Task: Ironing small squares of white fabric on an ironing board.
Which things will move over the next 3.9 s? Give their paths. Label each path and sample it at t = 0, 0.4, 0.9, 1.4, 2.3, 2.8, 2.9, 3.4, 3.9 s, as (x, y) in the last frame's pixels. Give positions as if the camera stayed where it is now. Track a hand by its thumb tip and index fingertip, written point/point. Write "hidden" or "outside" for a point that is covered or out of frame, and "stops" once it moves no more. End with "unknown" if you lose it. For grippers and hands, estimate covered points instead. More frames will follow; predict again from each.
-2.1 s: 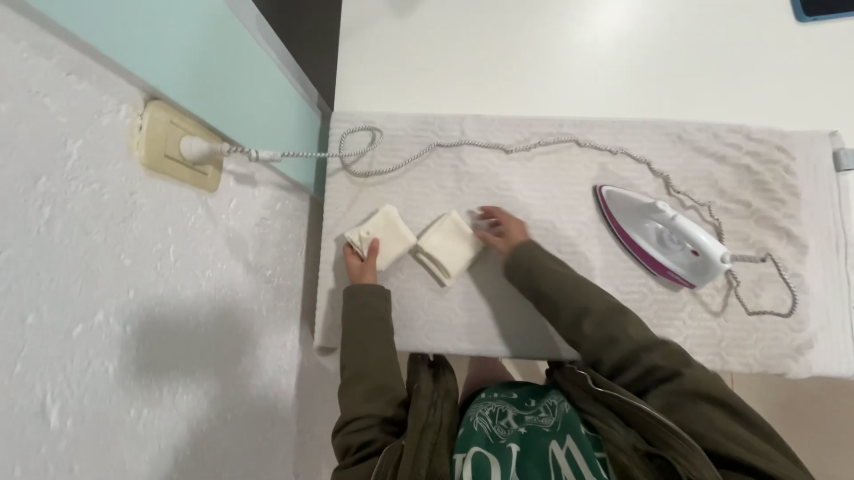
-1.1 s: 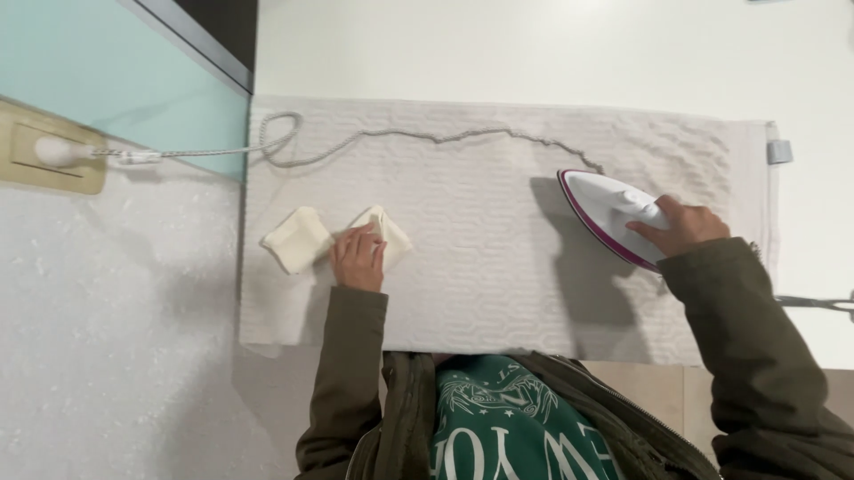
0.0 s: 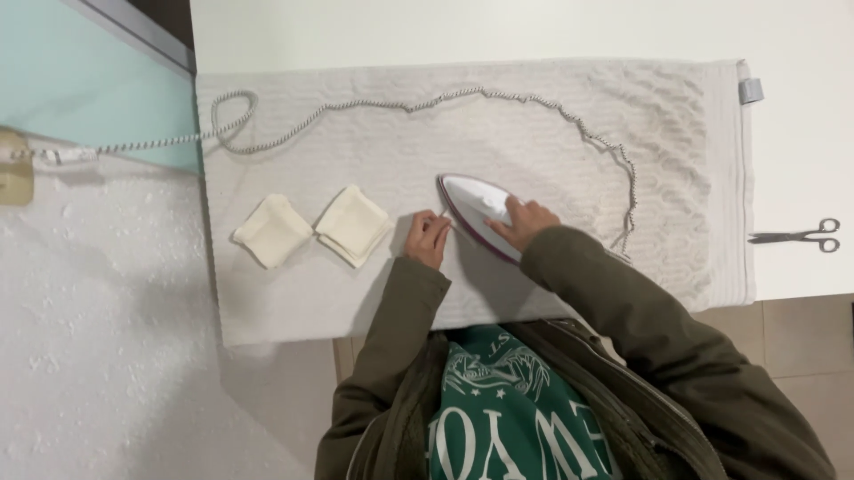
white and magenta iron: (488, 216) (487, 225) (483, 228) (473, 222) (470, 219) (471, 218) (481, 219) (487, 207) (487, 196)
white fabric square: (448, 217) (449, 219) (481, 189) (481, 189) (481, 189) (481, 189) (481, 189) (453, 213) (456, 211)
left hand: (447, 226)/(447, 220) (449, 229)/(448, 223) (438, 224)/(435, 220) (433, 222)/(432, 218) (444, 242)/(426, 209) (443, 243)/(427, 210) (444, 243)/(433, 210) (461, 257)/(462, 225) (465, 262)/(475, 233)
right hand: (486, 221)/(508, 209) (485, 232)/(511, 225) (484, 238)/(509, 230) (475, 232)/(502, 224) (476, 230)/(501, 221) (476, 228)/(505, 221) (483, 227)/(511, 221) (491, 214)/(518, 211) (490, 206)/(518, 207)

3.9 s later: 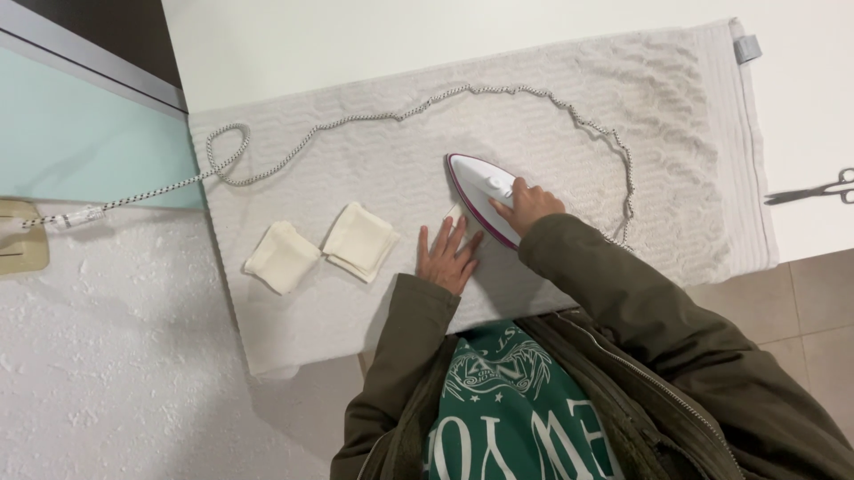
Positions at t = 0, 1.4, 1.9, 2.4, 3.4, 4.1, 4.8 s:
white and magenta iron: (487, 196) (485, 190) (485, 195) (485, 199) (475, 212) (480, 208) (491, 196)
left hand: (476, 262)/(481, 233) (475, 265)/(485, 244) (475, 263)/(486, 246) (475, 263)/(483, 245) (454, 247)/(450, 229) (459, 251)/(454, 226) (474, 261)/(477, 248)
right hand: (492, 203)/(520, 199) (489, 196)/(517, 191) (489, 199)/(516, 192) (488, 203)/(514, 195) (479, 219)/(506, 209) (482, 214)/(510, 205) (494, 200)/(522, 192)

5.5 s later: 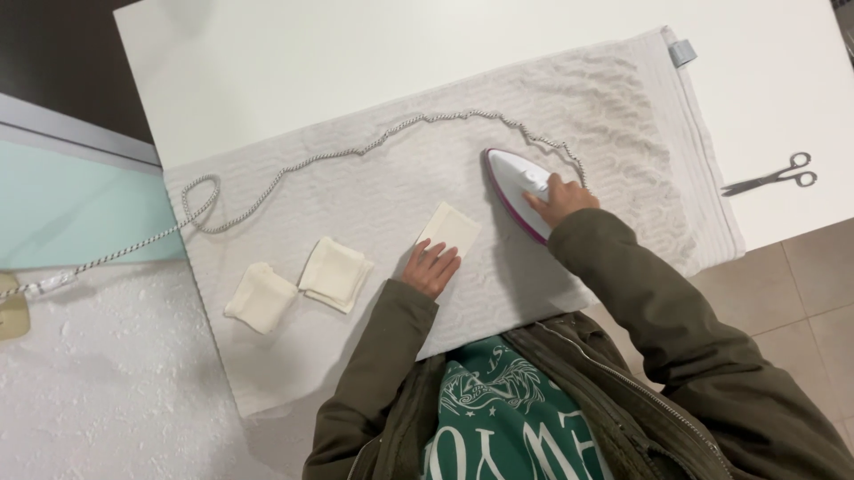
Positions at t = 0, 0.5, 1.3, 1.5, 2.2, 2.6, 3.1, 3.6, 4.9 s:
white and magenta iron: (523, 191) (506, 195) (443, 245) (438, 246) (440, 253) (436, 250) (445, 236) (487, 219) (522, 182)
white fabric square: (450, 232) (442, 248) (426, 271) (426, 271) (426, 271) (426, 271) (426, 271) (442, 252) (388, 209)
left hand: (446, 266)/(454, 257) (408, 252)/(410, 245) (405, 275)/(402, 259) (399, 276)/(399, 265) (397, 278)/(399, 268) (402, 274)/(402, 263) (414, 258)/(407, 250) (432, 242)/(415, 240) (330, 255)/(334, 250)
right hand: (526, 195)/(553, 187) (508, 206)/(537, 193) (446, 254)/(470, 241) (440, 256)/(465, 241) (441, 262)/(464, 247) (439, 257)/(464, 245) (449, 243)/(475, 233) (492, 223)/(518, 214) (527, 185)/(554, 178)

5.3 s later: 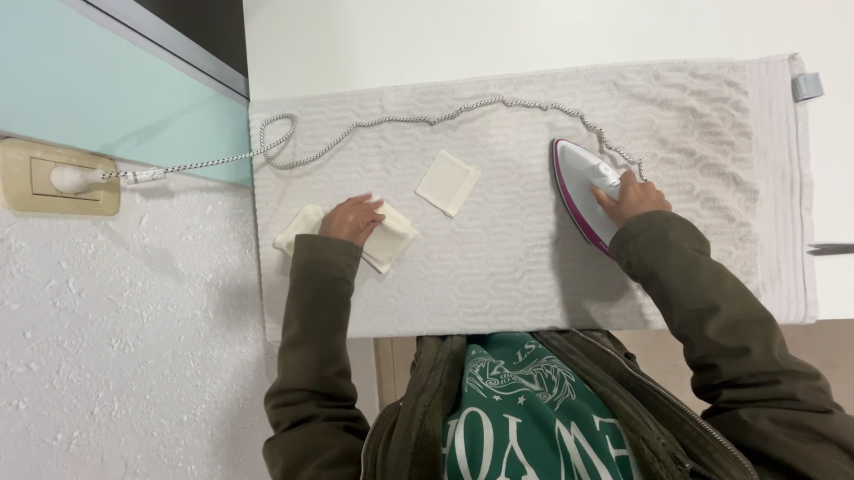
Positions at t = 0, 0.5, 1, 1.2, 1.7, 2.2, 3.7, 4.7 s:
white and magenta iron: (588, 189) (613, 194) (585, 198) (548, 208) (536, 209) (531, 216) (539, 202) (536, 185)
white fabric square: (391, 229) (450, 222) (530, 213) (513, 218) (513, 218) hidden (521, 226) (526, 220)
left hand: (378, 225)/(380, 221) (435, 218)/(434, 207) (508, 208)/(502, 193) (496, 213)/(490, 196) (488, 232)/(505, 215) (484, 232)/(488, 218) (499, 247)/(513, 225) (496, 244)/(512, 225)
right hand: (592, 190)/(623, 189) (615, 198)/(648, 194) (590, 206)/(617, 198) (552, 215)/(579, 203) (544, 216)/(569, 203) (538, 223)/(562, 208) (544, 207)/(572, 197) (542, 186)/(572, 179)

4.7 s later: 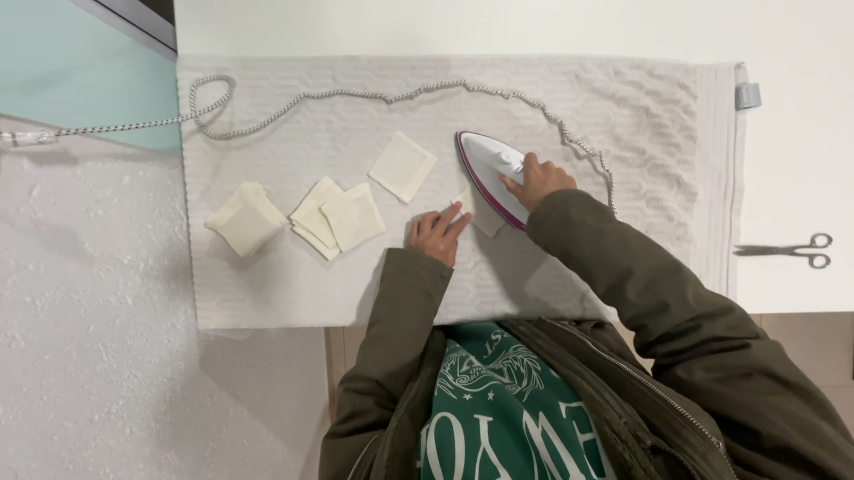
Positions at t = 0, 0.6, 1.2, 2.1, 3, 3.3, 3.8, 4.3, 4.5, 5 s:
white and magenta iron: (495, 176) (505, 178) (503, 183) (486, 204) (477, 204) (474, 201) (484, 195) (494, 186) (497, 183) (516, 180)
white fabric square: (483, 212) (484, 212) (482, 213) (460, 216) hidden hidden (471, 219) (480, 217) (480, 215) (489, 211)
left hand: (452, 236)/(469, 217) (451, 238)/(468, 219) (452, 240)/(469, 219) (451, 237)/(461, 219) (439, 237)/(445, 228) (437, 236)/(444, 228) (455, 235)/(464, 213) (454, 235)/(463, 213) (454, 235)/(463, 213) (463, 217)/(469, 200)
right hand: (501, 178)/(531, 173) (511, 182)/(539, 179) (511, 187)/(538, 179) (491, 210)/(520, 201) (482, 208)/(510, 200) (480, 205)/(509, 198) (489, 198)/(518, 194) (499, 189)/(529, 184) (502, 186)/(531, 181) (521, 182)/(551, 178)

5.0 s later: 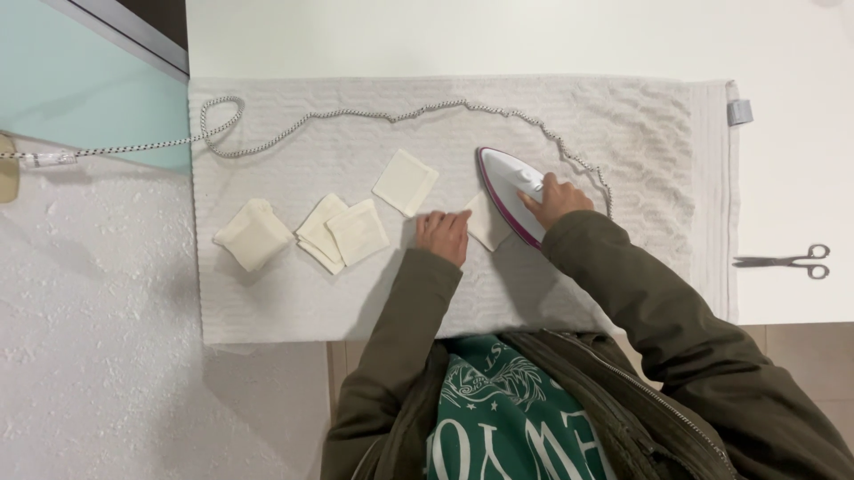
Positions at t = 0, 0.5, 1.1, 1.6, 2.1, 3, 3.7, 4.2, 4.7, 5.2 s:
white and magenta iron: (514, 192) (553, 176) (563, 186) (563, 186) (563, 186) (552, 188) (479, 237) (470, 239) (466, 236) (465, 233)
white fabric square: (488, 223) (497, 217) (406, 184) stops
white fabric square: (356, 232) (356, 232) (356, 232) (366, 228) (395, 237) (472, 228) (445, 228) (477, 204) stops
left hand: (463, 229)/(469, 212) (485, 197)/(478, 188) (388, 191)/(374, 177) (330, 212)/(320, 196) (397, 245)/(392, 236) (445, 232)/(438, 219) (428, 242)/(434, 231) (413, 236)/(420, 228) stops
right hand: (520, 194)/(548, 190) (530, 196)/(551, 163) (415, 166)/(422, 158) (430, 155)/(428, 131) (464, 243)/(456, 201) (556, 181)/(576, 175) (480, 242)/(502, 239) (472, 248)/(495, 240) stops

